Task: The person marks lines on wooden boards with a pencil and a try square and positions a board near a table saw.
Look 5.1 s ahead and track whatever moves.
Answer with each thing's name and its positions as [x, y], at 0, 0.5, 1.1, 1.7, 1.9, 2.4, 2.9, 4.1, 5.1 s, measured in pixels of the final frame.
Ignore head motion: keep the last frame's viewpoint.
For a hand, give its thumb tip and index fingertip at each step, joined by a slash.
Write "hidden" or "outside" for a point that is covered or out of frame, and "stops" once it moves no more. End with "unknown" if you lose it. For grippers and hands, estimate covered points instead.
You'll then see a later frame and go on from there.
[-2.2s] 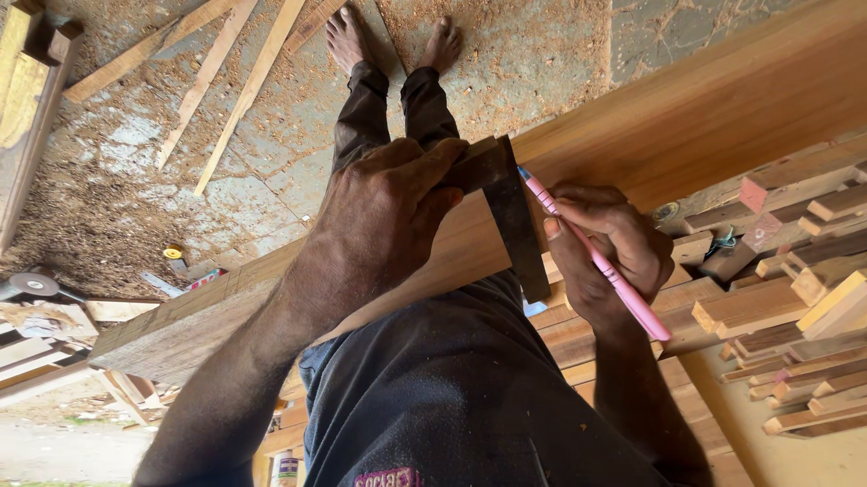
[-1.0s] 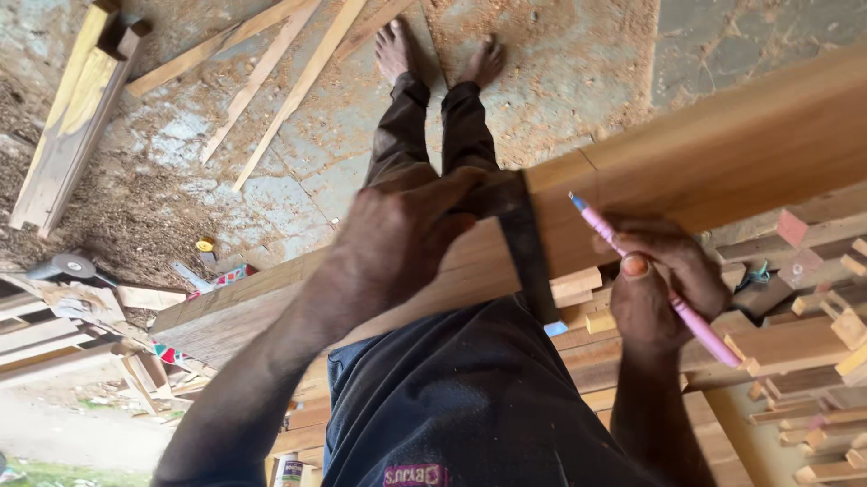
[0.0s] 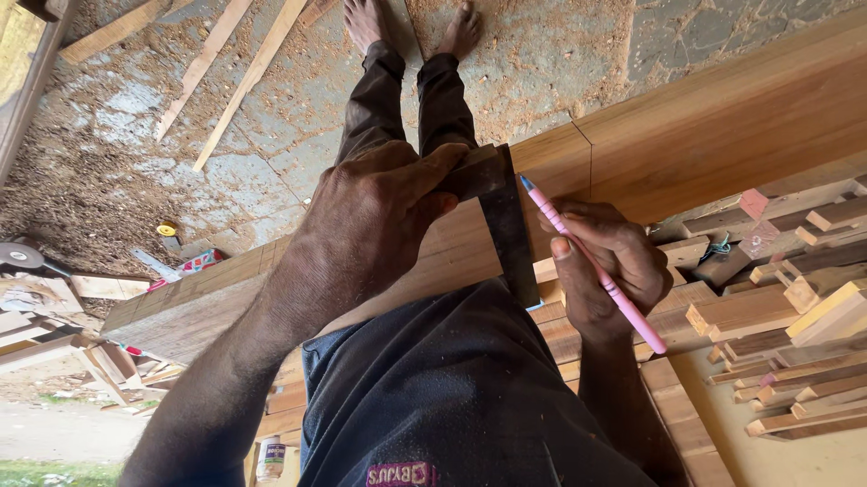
metal try square: [501, 206] [497, 211] [268, 299] [160, 328] [178, 317] [231, 286] [224, 288] [234, 288] [194, 302]
pink pen: [593, 264] [637, 242] [587, 301] [361, 341] [308, 365] [312, 348] [332, 344] [353, 403] [364, 403]
left hand: [455, 202]/[462, 147] [447, 193]/[452, 168] [191, 308]/[170, 265] [119, 312]/[129, 283] [143, 295]/[163, 265] [191, 285]/[197, 233] [181, 292]/[184, 238] [182, 285]/[186, 235] [153, 298]/[158, 249]
right hand: [557, 239]/[573, 223] [562, 220]/[571, 224] [575, 278]/[572, 260] [363, 348]/[357, 318] [305, 349]/[311, 323] [304, 334]/[311, 314] [318, 324]/[332, 306] [336, 362]/[330, 351] [337, 367]/[342, 352]

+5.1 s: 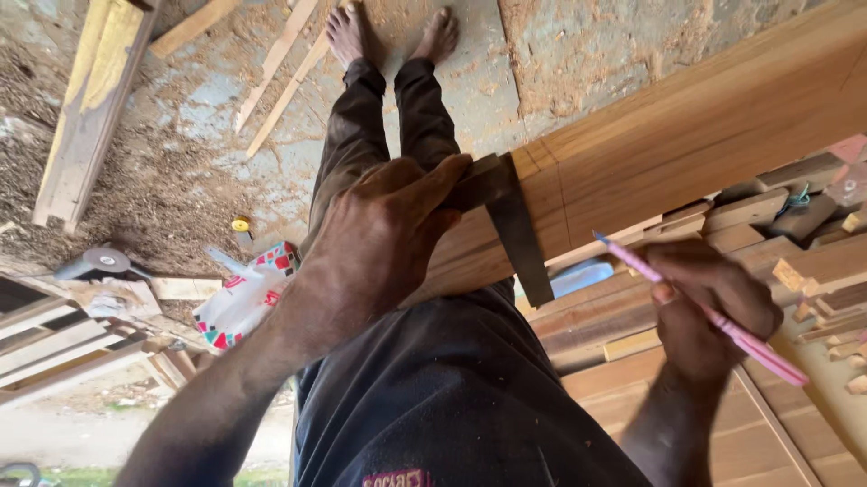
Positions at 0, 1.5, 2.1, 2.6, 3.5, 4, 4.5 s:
metal try square: [509, 214] [525, 197] [528, 207] [522, 203] [320, 325] [503, 169] [457, 195]
pink pen: [702, 308] [636, 297] [630, 330] [625, 291] [506, 272] [695, 35] [560, 120]
left hand: [461, 216]/[469, 161] [473, 199]/[479, 142] [473, 194]/[484, 145] [464, 196]/[476, 152] [331, 290]/[385, 244] [472, 324]/[487, 314] [486, 286]/[491, 276]
right hand: [648, 278]/[649, 262] [598, 251]/[600, 249] [597, 293]/[598, 289] [591, 251]/[597, 255] [448, 295]/[424, 251] [618, 73]/[599, 48] [538, 176]/[490, 124]

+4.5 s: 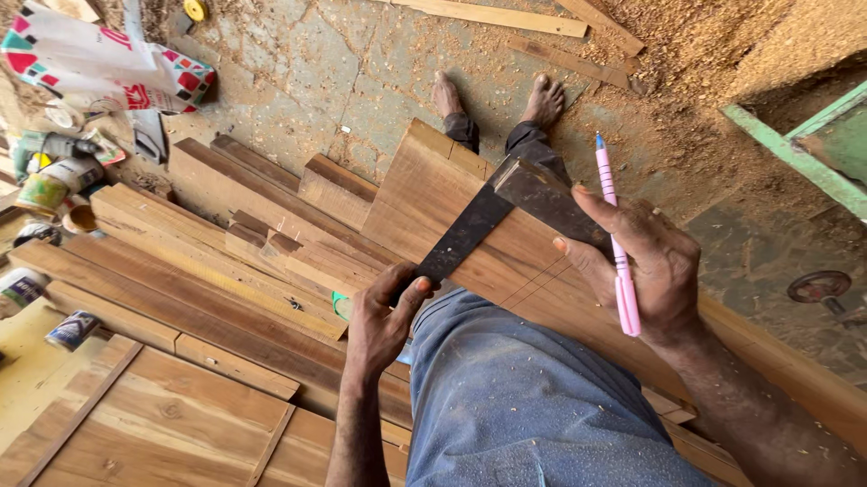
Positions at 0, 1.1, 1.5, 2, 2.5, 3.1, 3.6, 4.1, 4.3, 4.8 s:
metal try square: [490, 206] [516, 196] [437, 263] [441, 257] [483, 205] [473, 195] [472, 192] [461, 189] [417, 244] [426, 213]
pink pen: [618, 235] [653, 196] [411, 264] [422, 267] [628, 163] [603, 212] [604, 209] [508, 223] [390, 238] [391, 208]
left hand: [426, 280]/[427, 278] [422, 272]/[428, 274] [425, 269]/[401, 252] [425, 270]/[398, 251] [422, 267]/[426, 273] [402, 267]/[409, 274] [401, 261]/[411, 272] [398, 256]/[403, 263] [400, 257]/[387, 243] [392, 256]/[376, 229]
right hand: [560, 251]/[586, 192] [582, 232]/[590, 184] [399, 278]/[401, 271] [403, 282]/[404, 273] [596, 173]/[606, 143] [547, 246]/[575, 192] [551, 236]/[580, 185] [460, 221]/[465, 201] [378, 256]/[383, 245] [362, 215]/[368, 194]

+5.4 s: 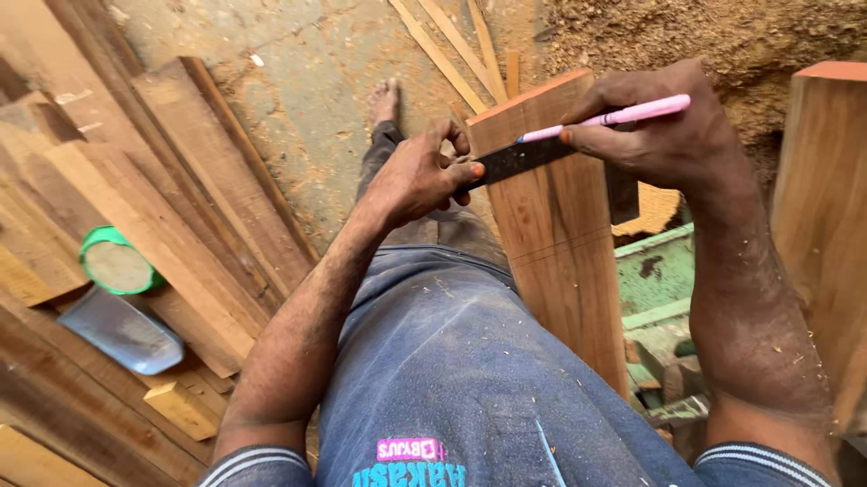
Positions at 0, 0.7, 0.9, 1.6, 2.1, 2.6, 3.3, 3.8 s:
metal try square: [542, 152] [567, 138] [568, 136] [413, 153] [474, 147] [474, 149] [465, 147] [464, 151]
pink pen: [604, 119] [700, 87] [646, 161] [416, 319] [372, 308] [415, 267] [441, 206] [448, 178]
left hand: [474, 169]/[454, 158] [473, 166]/[464, 167] [475, 162]/[465, 160] [353, 160]/[384, 160] [465, 132]/[496, 137] [460, 91]/[493, 134] [459, 98]/[478, 110] [451, 92]/[480, 127]
right hand: [584, 135]/[589, 127] [652, 92]/[643, 106] [600, 173]/[616, 155] [413, 315]/[422, 285] [359, 313]/[369, 299] [395, 277]/[407, 266] [424, 215]/[426, 208] [413, 205]/[415, 200]

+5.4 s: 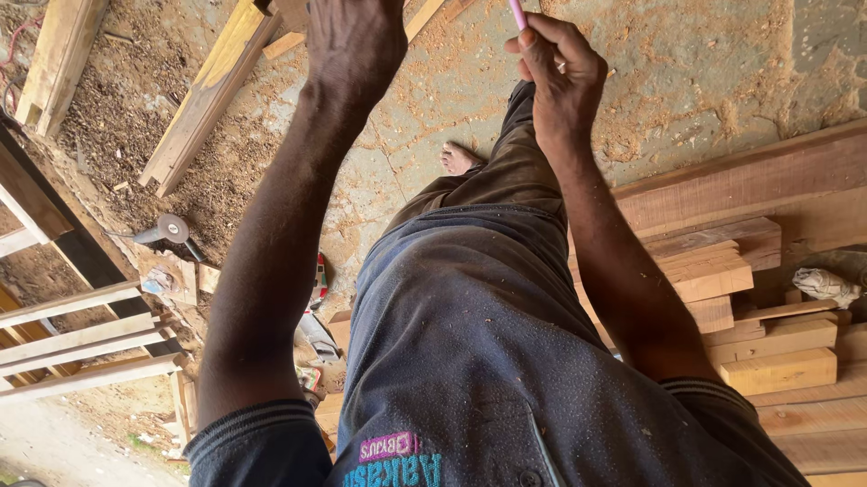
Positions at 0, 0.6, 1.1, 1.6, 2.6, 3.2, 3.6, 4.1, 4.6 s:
pink pen: [519, 16] [505, 31] outside outside hidden hidden hidden hidden hidden
right hand: [530, 34]/[524, 20] [526, 47]/[523, 40] [647, 8]/outside outside unknown

